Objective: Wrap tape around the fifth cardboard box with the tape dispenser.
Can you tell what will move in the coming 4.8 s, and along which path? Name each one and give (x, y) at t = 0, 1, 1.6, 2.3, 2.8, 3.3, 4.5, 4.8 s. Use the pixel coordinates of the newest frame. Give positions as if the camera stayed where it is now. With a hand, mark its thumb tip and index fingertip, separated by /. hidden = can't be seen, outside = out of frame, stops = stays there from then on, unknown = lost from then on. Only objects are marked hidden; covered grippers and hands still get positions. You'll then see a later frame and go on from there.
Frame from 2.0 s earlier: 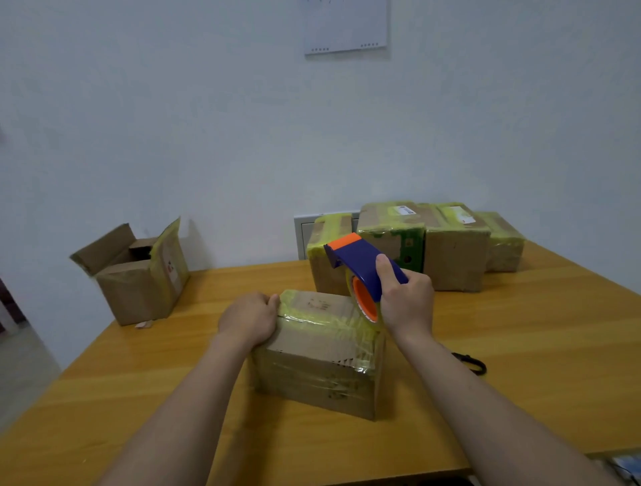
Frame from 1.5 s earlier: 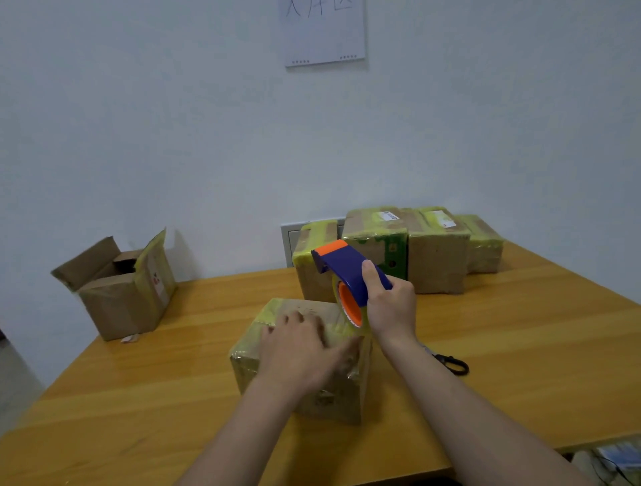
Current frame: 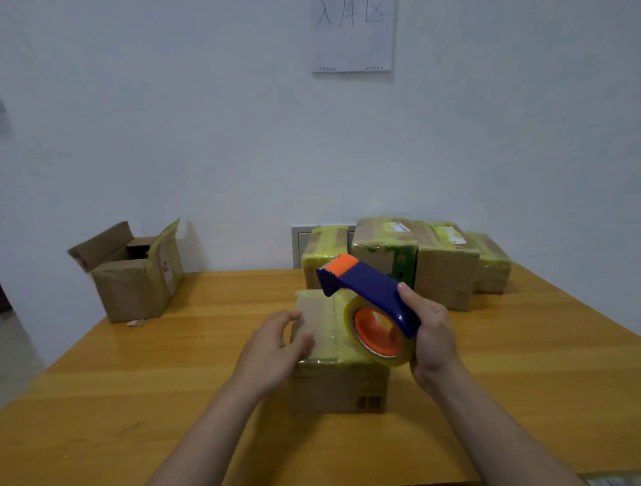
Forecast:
blue and orange tape dispenser: (371, 304) (375, 301) (361, 312) (380, 329) (376, 335) (376, 336) (410, 340) (420, 336)
left hand: (310, 326)/(304, 310) (313, 284)/(332, 282) (297, 316)/(306, 310) (293, 340)/(291, 346) (298, 343)/(292, 349) (295, 354)/(270, 350) (319, 325)/(323, 307) (318, 324)/(321, 308)
right hand: (399, 283)/(379, 299) (400, 273)/(379, 296) (377, 276)/(374, 308) (363, 293)/(375, 314) (353, 296)/(370, 319) (354, 299)/(373, 321) (391, 303)/(408, 327) (407, 299)/(420, 324)

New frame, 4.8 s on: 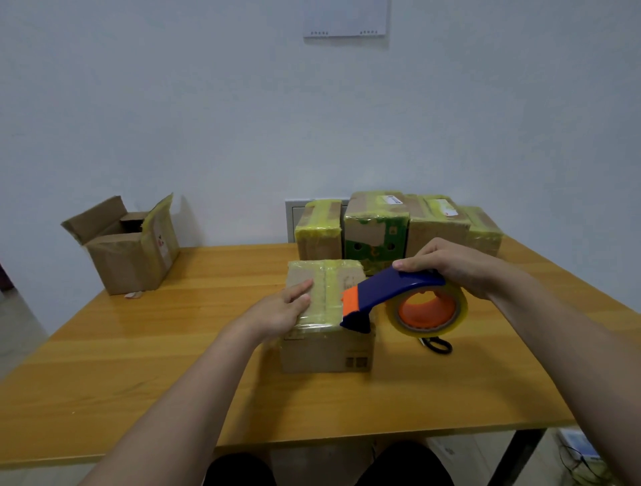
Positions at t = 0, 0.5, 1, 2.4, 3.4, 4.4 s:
blue and orange tape dispenser: (405, 299) (412, 304) (429, 305) (430, 313) (408, 317) (340, 258)
small taped cardboard box: (327, 318) (328, 318) (329, 319) (319, 315) (318, 314) (315, 330)
left hand: (309, 292)/(313, 278) (335, 288)/(332, 273) (342, 299)/(334, 274) (354, 295)/(344, 271) (355, 295)/(343, 270) (303, 296)/(285, 287)
right hand: (392, 264)/(405, 288) (395, 267)/(412, 292) (413, 268)/(436, 293) (412, 278)/(430, 304) (373, 300)/(404, 305) (356, 228)/(347, 261)

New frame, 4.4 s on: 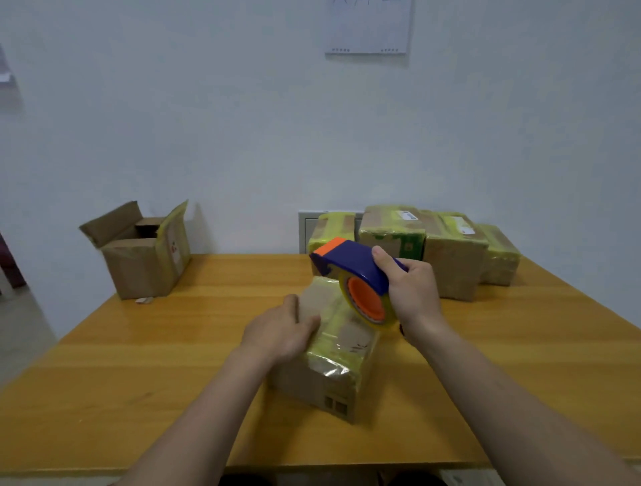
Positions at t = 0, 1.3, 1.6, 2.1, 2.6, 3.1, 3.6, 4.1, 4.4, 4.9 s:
blue and orange tape dispenser: (359, 275) (348, 272) (348, 272) (349, 272) (350, 272) (350, 272) (347, 273) (348, 273) (350, 274) (375, 255)
small taped cardboard box: (329, 348) (348, 351) (349, 352) (346, 352) (344, 352) (348, 352) (347, 353) (345, 354) (343, 351) (326, 331)
left hand: (317, 312)/(299, 300) (306, 292)/(312, 280) (317, 295)/(318, 278) (312, 316)/(295, 319) (305, 342)/(307, 381) (289, 298)/(303, 305) (286, 301)/(303, 308) (325, 323)/(284, 298) (320, 342)/(312, 316) (289, 307)/(301, 287)
right hand: (376, 245)/(365, 278) (366, 264)/(352, 279) (369, 264)/(352, 278) (370, 263)/(355, 275) (369, 265)/(354, 280) (371, 265)/(355, 280) (368, 266)/(354, 280) (369, 266)/(354, 281) (372, 266)/(356, 276) (402, 243)/(383, 249)

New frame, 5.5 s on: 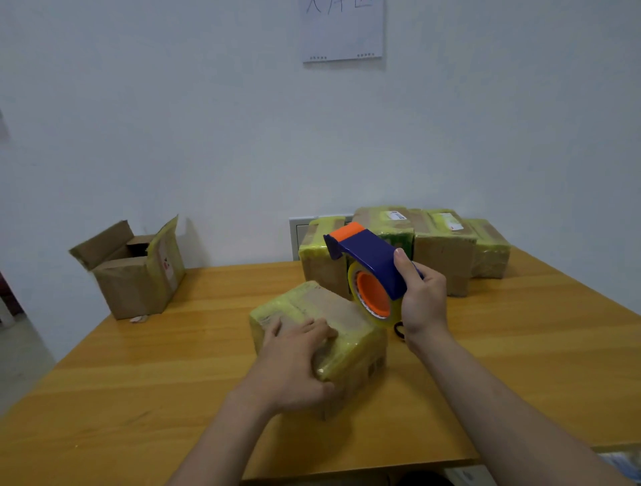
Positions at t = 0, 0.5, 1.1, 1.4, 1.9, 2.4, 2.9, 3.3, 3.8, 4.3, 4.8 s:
blue and orange tape dispenser: (369, 268) (369, 285) (362, 284) (363, 296) (366, 310) (397, 315) (409, 331) (408, 333) (408, 336) (437, 337) (450, 339)
small taped cardboard box: (320, 346) (337, 346) (335, 352) (335, 352) (335, 352) (335, 352) (335, 352) (335, 352) (337, 348) stops
left hand: (336, 383)/(335, 326) (314, 342)/(327, 306) (294, 265)/(323, 264) (300, 296)/(310, 294) (301, 316)/(306, 317) (298, 325)/(292, 330) (296, 347)/(288, 351) (301, 347)/(279, 331) (320, 303)/(322, 285) (344, 323)/(334, 296) (362, 335)/(334, 298)
right hand: (400, 251)/(378, 267) (395, 253)/(380, 283) (388, 252)/(379, 286) (382, 260)/(380, 295) (372, 272)/(384, 306) (397, 278)/(412, 312) (398, 291)/(402, 315) (390, 295)/(400, 318) (390, 297)/(405, 323) (422, 300)/(449, 329) (439, 301)/(451, 331)

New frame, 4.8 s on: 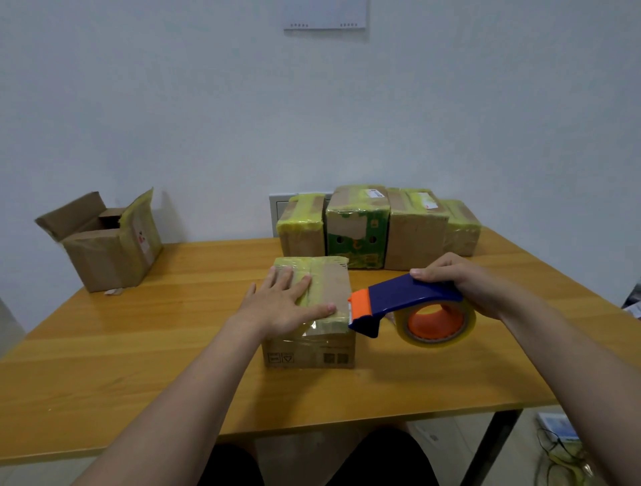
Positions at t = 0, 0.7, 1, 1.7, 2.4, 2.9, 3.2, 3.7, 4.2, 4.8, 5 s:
blue and orange tape dispenser: (413, 306) (428, 309) (413, 303) (398, 322) (359, 257) (293, 239) (298, 249) stops
small taped cardboard box: (311, 314) (312, 313) (311, 314) (311, 314) (293, 318) (289, 326) (288, 327) (288, 326) (285, 328) (280, 323) (281, 323)
left hand: (333, 304)/(309, 270) (334, 306)/(310, 272) (335, 307)/(310, 272) (343, 307)/(308, 275) (312, 307)/(305, 273) (272, 295)/(265, 283) (268, 297)/(258, 271) (235, 273)/(247, 266) (268, 272)/(270, 262) (276, 317)/(243, 277) (259, 304)/(229, 281)
right hand: (404, 271)/(415, 299) (413, 273)/(420, 297) (385, 269)/(412, 290) (364, 300)/(394, 306) (371, 221)/(378, 258) (317, 216)/(303, 240) (317, 233)/(305, 244) (315, 236)/(303, 251) stops

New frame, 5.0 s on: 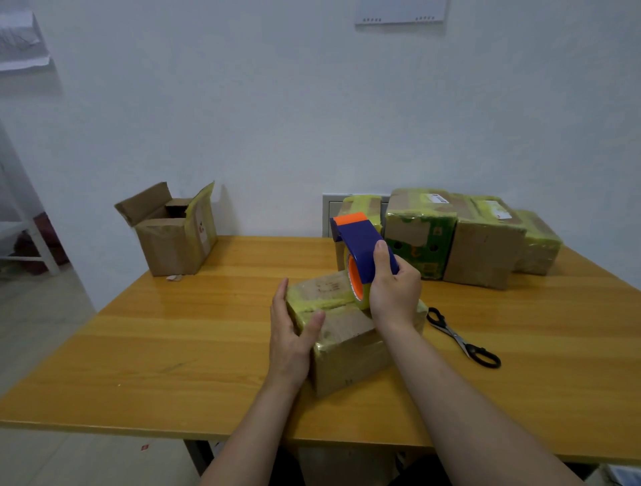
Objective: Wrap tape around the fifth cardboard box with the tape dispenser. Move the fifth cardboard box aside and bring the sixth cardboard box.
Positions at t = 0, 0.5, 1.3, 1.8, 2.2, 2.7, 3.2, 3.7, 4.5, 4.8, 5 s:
blue and orange tape dispenser: (362, 255) (360, 255) (362, 255) (362, 255) (362, 255) (361, 255) (368, 246) (351, 254) (319, 268) (271, 257) (266, 266)
small taped cardboard box: (351, 332) (353, 332) (349, 332) (350, 332) (347, 333) (347, 332) (323, 324) (287, 274) (306, 238) stops
left hand: (322, 307)/(289, 279) (288, 281)/(299, 281) (292, 274)/(296, 288) (336, 322)/(324, 313) (339, 353)/(322, 358) (342, 347)/(327, 353) (328, 365)/(295, 299) (301, 292)/(266, 266) (270, 242)/(236, 224) (202, 229)/(147, 222) (199, 231)/(145, 221)
right hand: (382, 243)/(368, 256) (380, 243)/(367, 256) (382, 244)/(367, 259) (385, 244)/(366, 255) (384, 245)/(367, 260) (383, 245)/(366, 259) (398, 242)/(375, 248) (365, 255)/(350, 267) (330, 269)/(321, 289) (281, 257)/(275, 279) (276, 265)/(269, 284)

